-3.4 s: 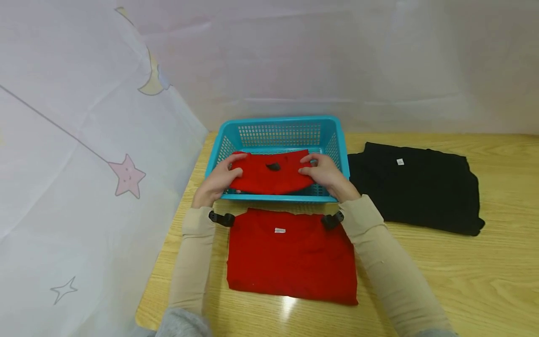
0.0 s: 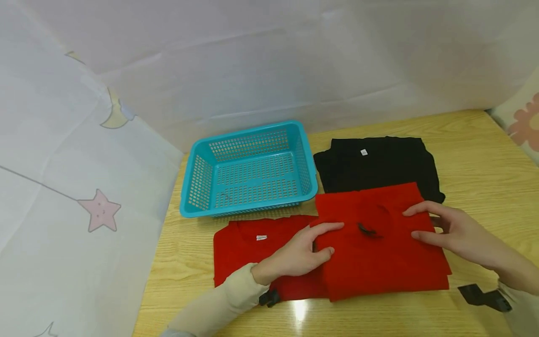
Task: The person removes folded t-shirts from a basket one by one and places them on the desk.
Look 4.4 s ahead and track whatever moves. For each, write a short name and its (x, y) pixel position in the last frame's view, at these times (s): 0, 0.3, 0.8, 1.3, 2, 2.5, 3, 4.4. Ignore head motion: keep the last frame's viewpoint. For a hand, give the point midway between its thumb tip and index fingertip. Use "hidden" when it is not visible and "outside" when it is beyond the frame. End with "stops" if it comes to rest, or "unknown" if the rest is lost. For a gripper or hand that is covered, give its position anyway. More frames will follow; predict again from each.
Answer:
folded red t-shirt with black tag: (378, 242) (386, 248) (398, 260) (406, 266) (414, 269) (417, 268) stops
left hand: (347, 240) (356, 249) (370, 258) (374, 266) (381, 284) (382, 282) stops
right hand: (416, 227) (423, 232) (430, 242) (437, 250) (451, 251) stops

